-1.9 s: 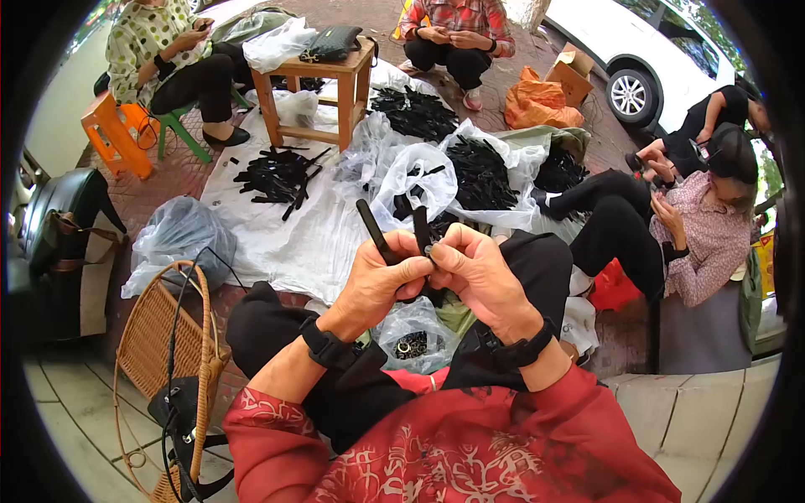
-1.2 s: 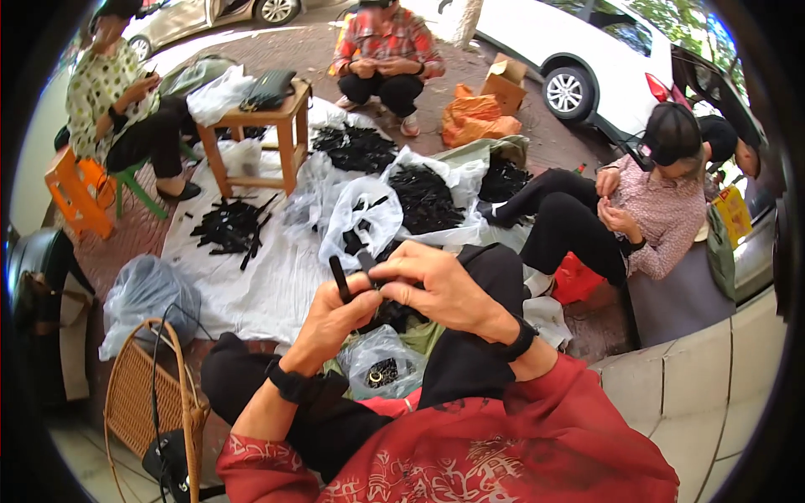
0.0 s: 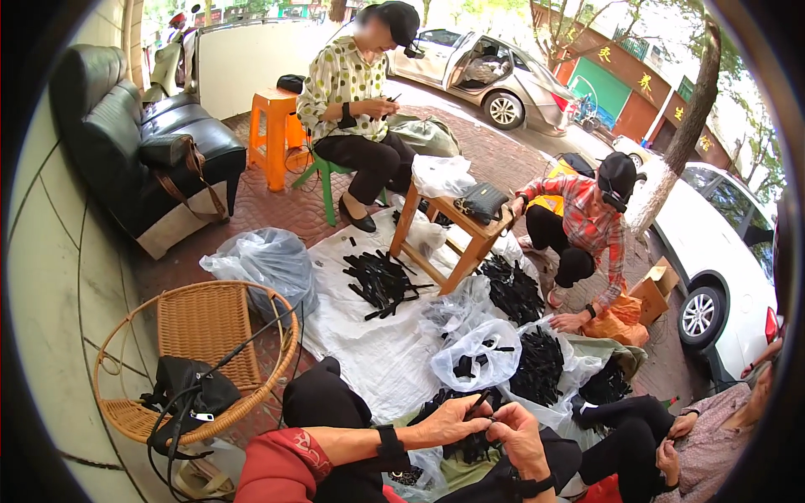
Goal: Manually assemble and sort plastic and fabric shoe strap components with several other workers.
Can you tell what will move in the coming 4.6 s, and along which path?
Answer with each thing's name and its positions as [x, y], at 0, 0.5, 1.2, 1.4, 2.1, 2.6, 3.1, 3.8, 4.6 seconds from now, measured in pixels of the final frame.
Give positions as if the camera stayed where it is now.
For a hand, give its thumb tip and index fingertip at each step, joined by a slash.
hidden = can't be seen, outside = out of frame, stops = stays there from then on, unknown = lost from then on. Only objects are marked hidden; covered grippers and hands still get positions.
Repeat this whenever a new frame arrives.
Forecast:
black strap with buckle: hidden hidden hidden hidden [488, 413] [481, 420] [473, 428] stops
black shoe straps: [479, 404] [478, 405] [476, 404] [481, 412] [464, 405] [456, 408] [471, 409] [470, 398] [465, 404]
left hand: [490, 422]/[490, 414] [488, 424]/[492, 415] [486, 424]/[485, 420] [489, 429]/[489, 427] [473, 423]/[460, 430] [470, 432]/[464, 440] [484, 430]/[478, 436] [484, 426]/[486, 428] [478, 429]/[483, 433]
right hand: [492, 425]/[496, 416] [498, 422]/[500, 414] [495, 418]/[494, 417] [495, 426]/[488, 418] [487, 423]/[483, 417] [479, 417]/[474, 413] [496, 416]/[493, 420] [509, 405]/[507, 407] [523, 413]/[510, 422]

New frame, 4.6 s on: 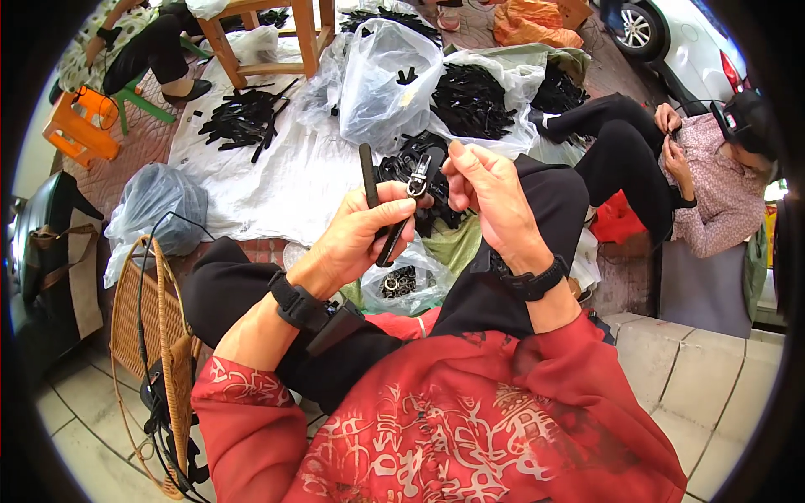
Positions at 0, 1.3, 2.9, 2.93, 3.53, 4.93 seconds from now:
black strap with buckle: [405, 214] [419, 237] [403, 216] [400, 211] [390, 193] hidden
black shoe straps: [369, 179] [395, 191] [377, 179] [373, 174] [365, 154] [351, 200]
small metal buckle: [416, 185] [431, 204] [414, 192] [411, 187] [401, 164] hidden
left hand: [408, 202]/[423, 204] [424, 214]/[434, 225] [414, 205]/[416, 213] [409, 198]/[413, 205] [403, 174]/[411, 176] [347, 208]/[353, 203]
right hand: [459, 148]/[450, 169] [435, 179]/[440, 185] [426, 169]/[432, 178] [422, 166]/[429, 173] [406, 141]/[398, 130] [386, 298]/[383, 296]

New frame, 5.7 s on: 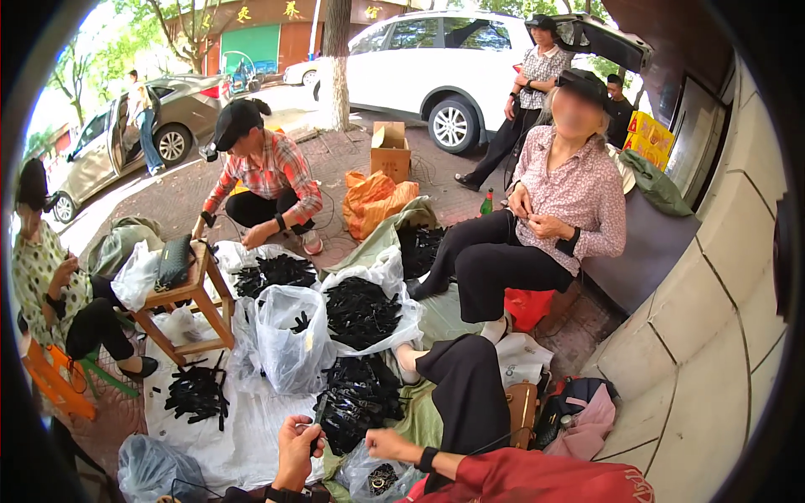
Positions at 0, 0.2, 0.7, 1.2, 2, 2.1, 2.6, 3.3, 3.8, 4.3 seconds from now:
black shoe straps: [317, 425] [314, 431] [337, 453] [333, 448] [338, 441] [336, 440] [339, 422] [345, 427] [358, 447] [348, 444]
small metal buckle: hidden hidden hidden [334, 444] [344, 433] [356, 433] hidden hidden hidden hidden
left hand: [318, 428]/[311, 423] [317, 434]/[308, 423] [323, 430]/[342, 434] [307, 422]/[344, 431] [310, 420]/[349, 425] [305, 421]/[345, 424] [336, 432]/[334, 421] [343, 435]/[345, 432] [358, 450]/[357, 447] [350, 444]/[353, 435]
right hand: [370, 451]/[370, 446] [363, 411]/[360, 407] [347, 445]/[337, 439] [341, 448]/[330, 438] [347, 431]/[345, 428] [357, 424]/[355, 424] [389, 469]/[393, 466] [352, 437]/[350, 445] [352, 430]/[344, 409] [353, 429]/[349, 438]

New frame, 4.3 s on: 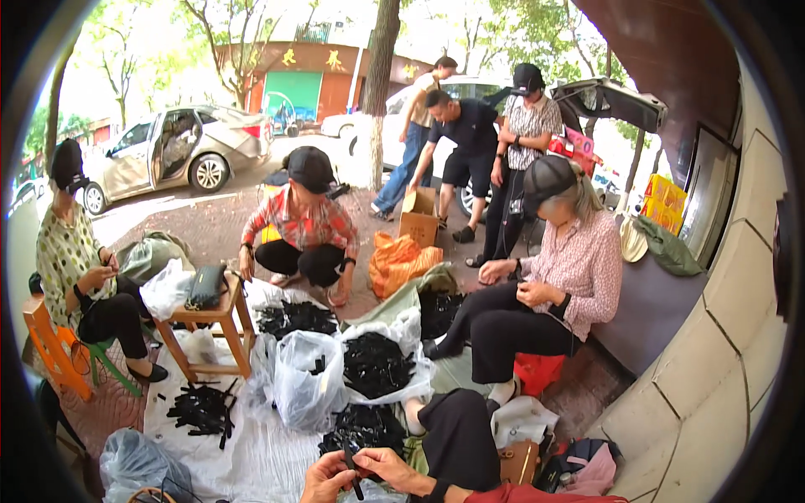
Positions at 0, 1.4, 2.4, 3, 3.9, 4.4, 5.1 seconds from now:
black shoe straps: [352, 470] [342, 472] [328, 467] [310, 465] [329, 492] [301, 492] [346, 495]
left hand: [354, 469]/[358, 461] [332, 453]/[336, 453] [325, 458]/[329, 459] [318, 461]/[318, 468] [335, 489]/[336, 486] [299, 485]/[303, 484] [349, 492]/[352, 491]
right hand: [358, 458]/[353, 466] [353, 466]/[350, 458] [361, 468]/[360, 469] outside [383, 501]/[387, 499] [377, 499]/[380, 495] [379, 491]/[385, 481]

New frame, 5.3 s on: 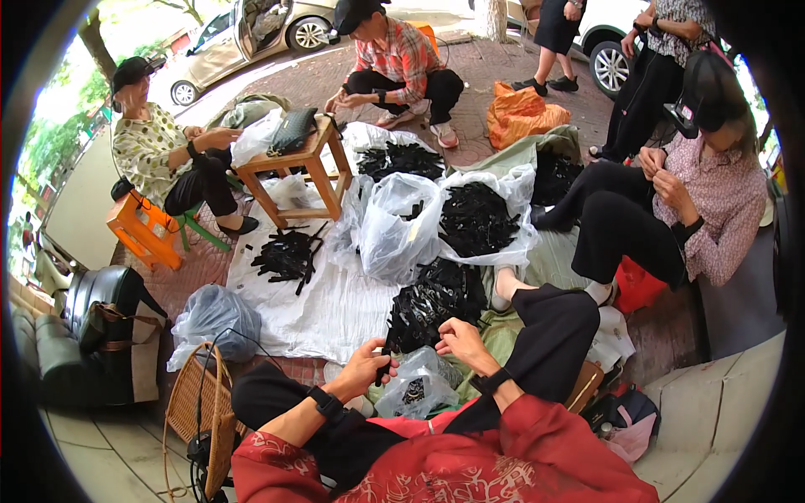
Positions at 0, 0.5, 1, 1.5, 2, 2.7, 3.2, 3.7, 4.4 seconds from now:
black shoe straps: [384, 362] [390, 338] [393, 333] [394, 341] [396, 343] [401, 345] [408, 345] [405, 363] [407, 363]
small metal buckle: hidden [440, 318] [431, 311] [432, 317] [427, 319] [421, 327] [424, 333] hidden hidden
left hand: [391, 356]/[393, 348] [396, 331]/[400, 332] [393, 331]/[399, 335] [395, 342]/[401, 343] [395, 344]/[402, 344] [398, 348]/[404, 346] [402, 350]/[409, 349] [398, 368]/[405, 366] [405, 373]/[403, 369]
right hand: [442, 338]/[441, 334] [445, 311]/[443, 321] [431, 317]/[430, 302] [432, 322]/[428, 309] [432, 321]/[428, 314] [433, 325]/[436, 318] [430, 334]/[427, 321] [414, 366]/[408, 354] [418, 366]/[411, 357]

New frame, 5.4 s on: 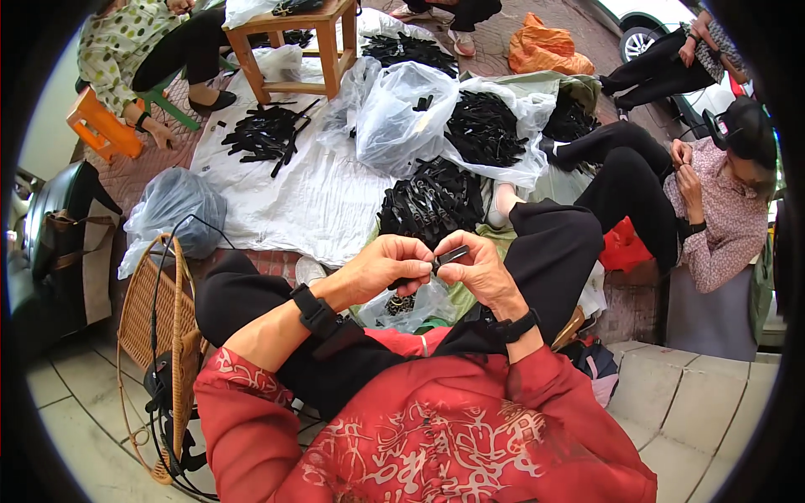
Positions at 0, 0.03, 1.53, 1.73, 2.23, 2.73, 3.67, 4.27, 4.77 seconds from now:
black shoe straps: [433, 264] [432, 264] [422, 247] [424, 246] hidden hidden [376, 214] [361, 218] [322, 182]
left hand: [428, 266]/[429, 267] [429, 266]/[429, 267] [424, 248]/[431, 234] [422, 249]/[429, 233] [416, 244]/[417, 240] [417, 243]/[420, 236] [382, 196]/[392, 187] [363, 207]/[370, 205] [319, 171]/[326, 164]
right hand: [440, 272]/[439, 252] [440, 272]/[438, 252] [441, 241]/[443, 233] [442, 240]/[444, 233] [436, 245]/[436, 234] [432, 244]/[422, 232] [429, 286]/[424, 272] [404, 307]/[400, 302] [409, 305]/[411, 300]

